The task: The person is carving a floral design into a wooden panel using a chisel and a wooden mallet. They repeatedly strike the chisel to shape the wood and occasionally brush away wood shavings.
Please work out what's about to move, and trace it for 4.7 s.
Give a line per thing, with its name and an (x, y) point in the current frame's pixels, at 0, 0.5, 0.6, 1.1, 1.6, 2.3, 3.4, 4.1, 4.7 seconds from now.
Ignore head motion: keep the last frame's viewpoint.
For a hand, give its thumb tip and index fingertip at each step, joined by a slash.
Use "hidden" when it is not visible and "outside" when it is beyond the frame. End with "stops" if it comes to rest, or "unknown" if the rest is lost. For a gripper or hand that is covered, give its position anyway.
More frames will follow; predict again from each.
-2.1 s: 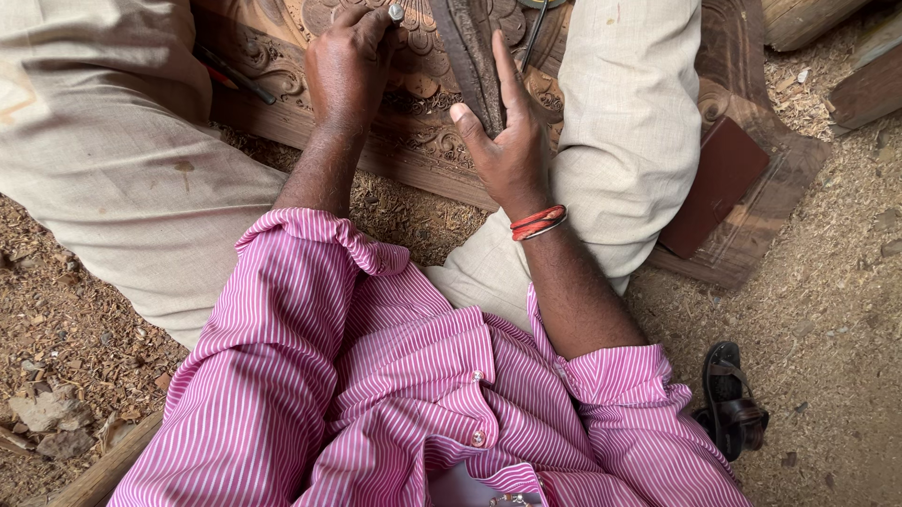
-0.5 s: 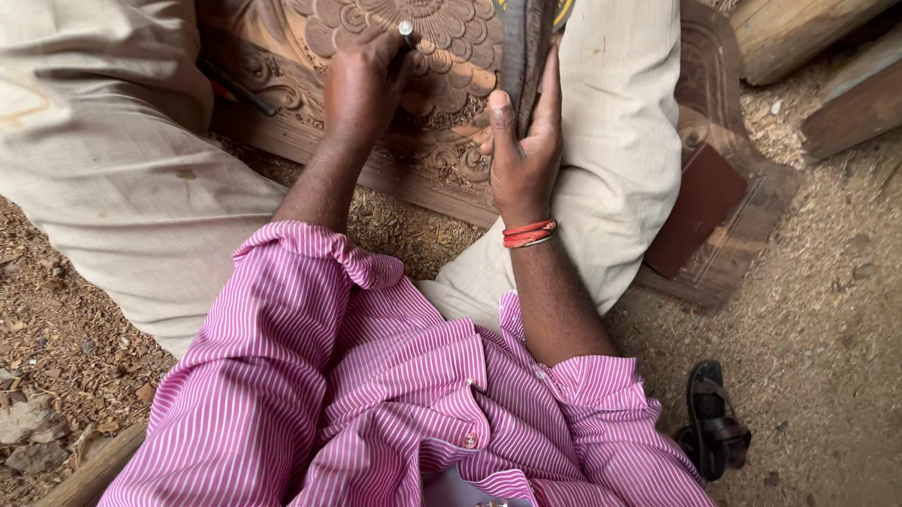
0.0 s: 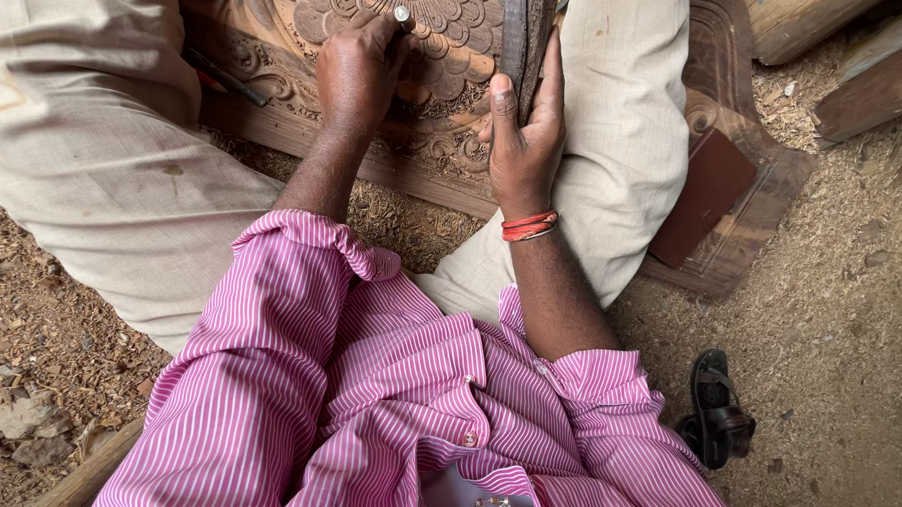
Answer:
dark wooden mallet: (526, 42) (586, 55) (699, 93) (639, 33) (573, 30) (557, 53) (489, 20) (588, 41) (566, 52)
round-headed steel chisel: (402, 18) (417, 32) (417, 31) (421, 31) outside (433, 20) (447, 32) outside (443, 9)
left hand: (411, 32)/(401, 23) (415, 38)/(404, 24) (412, 39)/(403, 23) (414, 37)/(410, 20) (393, 4)/outside (433, 22)/(421, 17) (441, 37)/(436, 15) (418, 9)/(417, 1) (445, 23)/(435, 20)
right hand: (497, 80)/(557, 30) (501, 136)/(599, 92) (495, 141)/(595, 107) (498, 136)/(601, 102) (520, 89)/(601, 48) (525, 89)/(600, 49) (473, 86)/(548, 21) (533, 94)/(609, 53) (528, 85)/(602, 47)

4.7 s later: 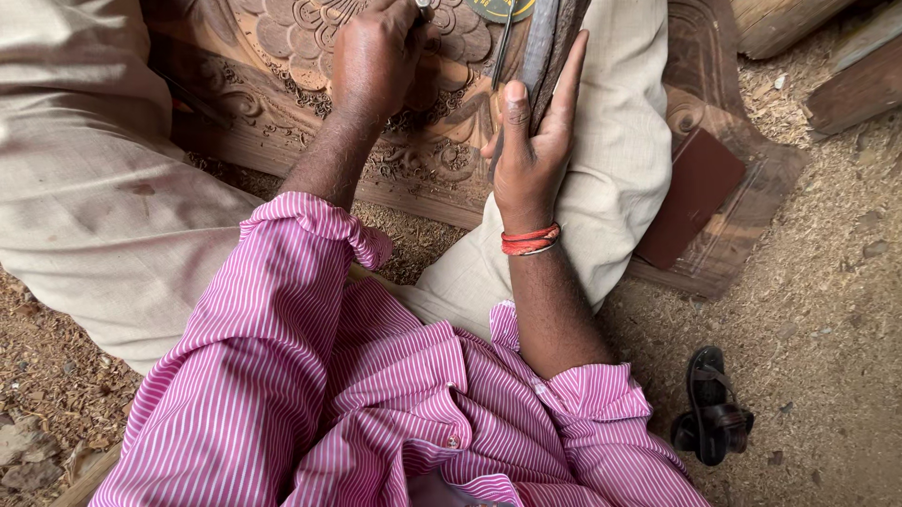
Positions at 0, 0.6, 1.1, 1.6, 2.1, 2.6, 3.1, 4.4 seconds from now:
dark wooden mallet: (550, 49) (560, 56) (562, 58) (463, 27) (566, 28) (564, 30) (562, 31) (584, 29)
round-headed steel chisel: (421, 6) (429, 11) (435, 15) (425, 7) outside outside outside outside
left hand: (424, 20)/(413, 18) (426, 18)/(416, 8) (432, 21)/(426, 8) (426, 30)/(425, 18) (428, 19)/(418, 12) (440, 1)/outside (450, 2)/outside (445, 10)/outside
right hand: (513, 86)/(586, 43) (527, 88)/(601, 49) (533, 94)/(617, 53) (463, 90)/(532, 14) (533, 67)/(590, 32) (535, 66)/(589, 29) (538, 65)/(595, 23) (548, 56)/(617, 19)

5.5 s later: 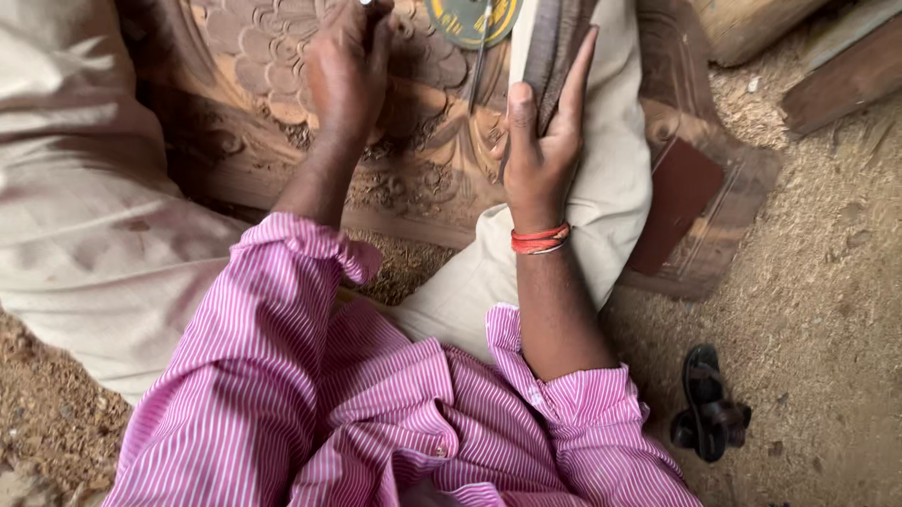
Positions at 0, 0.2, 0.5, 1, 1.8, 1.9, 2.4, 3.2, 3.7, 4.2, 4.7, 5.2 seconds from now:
dark wooden mallet: (555, 49) (579, 31) (573, 31) (581, 33) (549, 49) (554, 50) (549, 48) (450, 14) (446, 10) (582, 1) (562, 15) (640, 12)
round-headed steel chisel: (368, 4) outside (381, 41) (370, 106) (399, 53) (403, 45) (423, 7) (417, 10) outside outside outside outside
green and yellow abrasive disc: (472, 11) (472, 11) (477, 6) (431, 145) (407, 185) stops
left hand: (395, 23)/(389, 17) (403, 9)/(392, 11) outside (388, 130)/(374, 125) (433, 18)/(422, 9) (433, 18)/(422, 8) (429, 17)/(419, 4) (424, 18)/outside (416, 19)/(411, 1) outside outside outside
right hand: (512, 91)/(586, 42) (529, 81)/(602, 35) (528, 83)/(600, 39) (538, 86)/(608, 41) (514, 92)/(586, 46) (516, 91)/(588, 47) (513, 101)/(596, 49) (471, 84)/(535, 16) (465, 92)/(528, 18) (542, 60)/(584, 20) (538, 65)/(577, 24) (579, 107)/(648, 37)

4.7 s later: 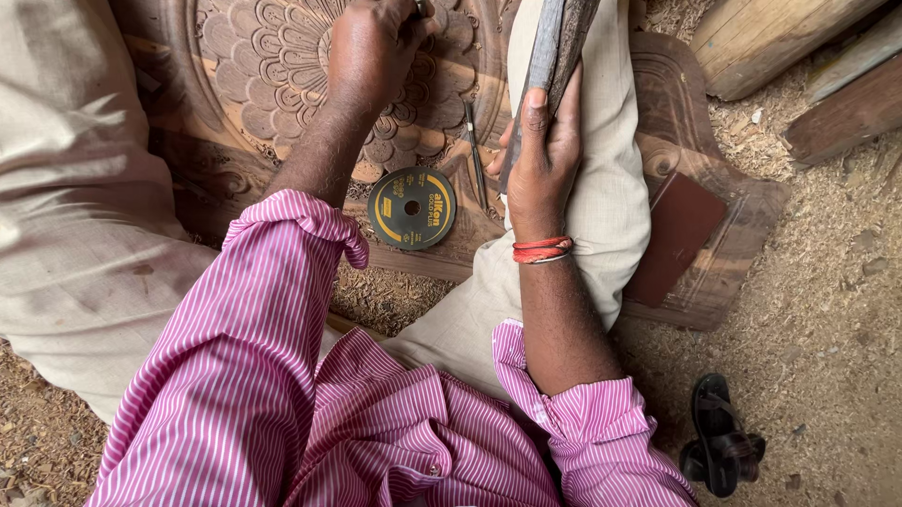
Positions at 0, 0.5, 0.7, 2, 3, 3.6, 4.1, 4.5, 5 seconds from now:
dark wooden mallet: (558, 49) (630, 52) (617, 46) (460, 3) (550, 18) outside outside outside outside
round-headed steel chisel: (419, 7) (427, 9) (426, 11) (406, 7) outside outside outside outside outside
left hand: (432, 19)/(422, 14) (431, 24)/(419, 8) (427, 26)/(420, 10) (404, 15)/outside outside outside outside outside outside
right hand: (535, 97)/(574, 57) (571, 141)/(639, 74) (507, 107)/(543, 60) (454, 109)/(467, 116) (472, 130)/(495, 84) (498, 64)/(543, 28) (456, 76)/(507, 39) (509, 60)/(505, 68) (536, 49)/(520, 60)

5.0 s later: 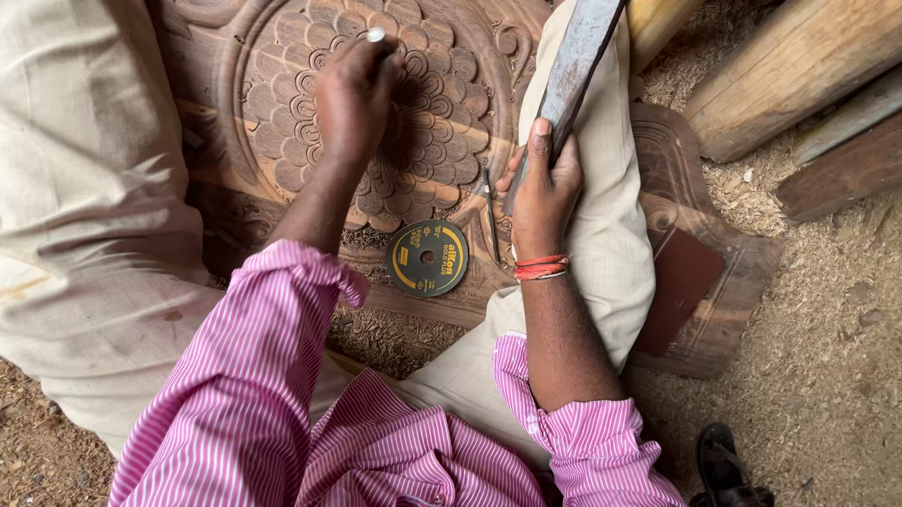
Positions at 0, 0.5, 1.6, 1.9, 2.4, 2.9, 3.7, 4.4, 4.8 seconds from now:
dark wooden mallet: (575, 68) (549, 72) (431, 38) (607, 57) (437, 43) (602, 49) (541, 68) (542, 80) (530, 103)
round-headed steel chisel: (375, 38) (405, 29) (418, 53) (423, 52) (418, 59) (334, 113) (343, 159) (325, 138) (390, 159)
left hand: (399, 55)/(393, 44) (418, 49)/(409, 35) (421, 58)/(416, 41) (420, 65)/(416, 48) (414, 66)/(411, 51) (348, 117)/(341, 108) (359, 165)/(346, 158) (342, 155)/(319, 137) (397, 166)/(392, 148)
right hand: (544, 124)/(529, 131) (524, 126)/(517, 133) (457, 129)/(497, 84) (486, 153)/(527, 124) (459, 147)/(497, 121) (536, 135)/(534, 137) (508, 150)/(549, 119) (525, 187)/(541, 132) (466, 237)/(477, 197)

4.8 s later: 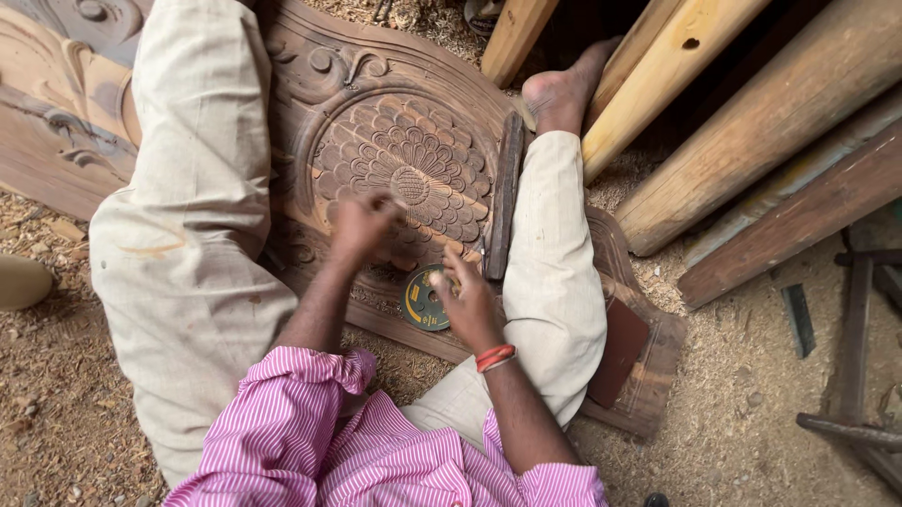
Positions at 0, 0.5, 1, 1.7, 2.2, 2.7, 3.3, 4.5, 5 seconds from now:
round-headed steel chisel: (392, 206) (455, 266) hidden hidden hidden hidden hidden hidden hidden
green and yellow abrasive disc: (428, 297) (428, 297) (428, 297) (431, 292) (426, 268) (325, 154) (315, 78) (329, 54) (329, 54)
thin dark steel chisel: (478, 283) (478, 283) (478, 283) (478, 283) (471, 262) (465, 241) (458, 217) (420, 240) (386, 238)
left hand: (397, 211)/(394, 199) (456, 275)/(456, 260) (398, 304)/(386, 300) (410, 277)/(382, 271) (400, 256)/(389, 255) (317, 180)/(316, 187) (303, 102)/(301, 110) (413, 235)/(420, 239) (404, 249)/(404, 243)
right hand: (442, 271)/(455, 244) (484, 248)/(473, 246) (591, 241)/(593, 236) (581, 232)/(581, 220) (488, 267)/(489, 259) (467, 268)/(469, 246) (463, 249)/(454, 240) (442, 262)/(444, 245) (476, 227)/(473, 218)

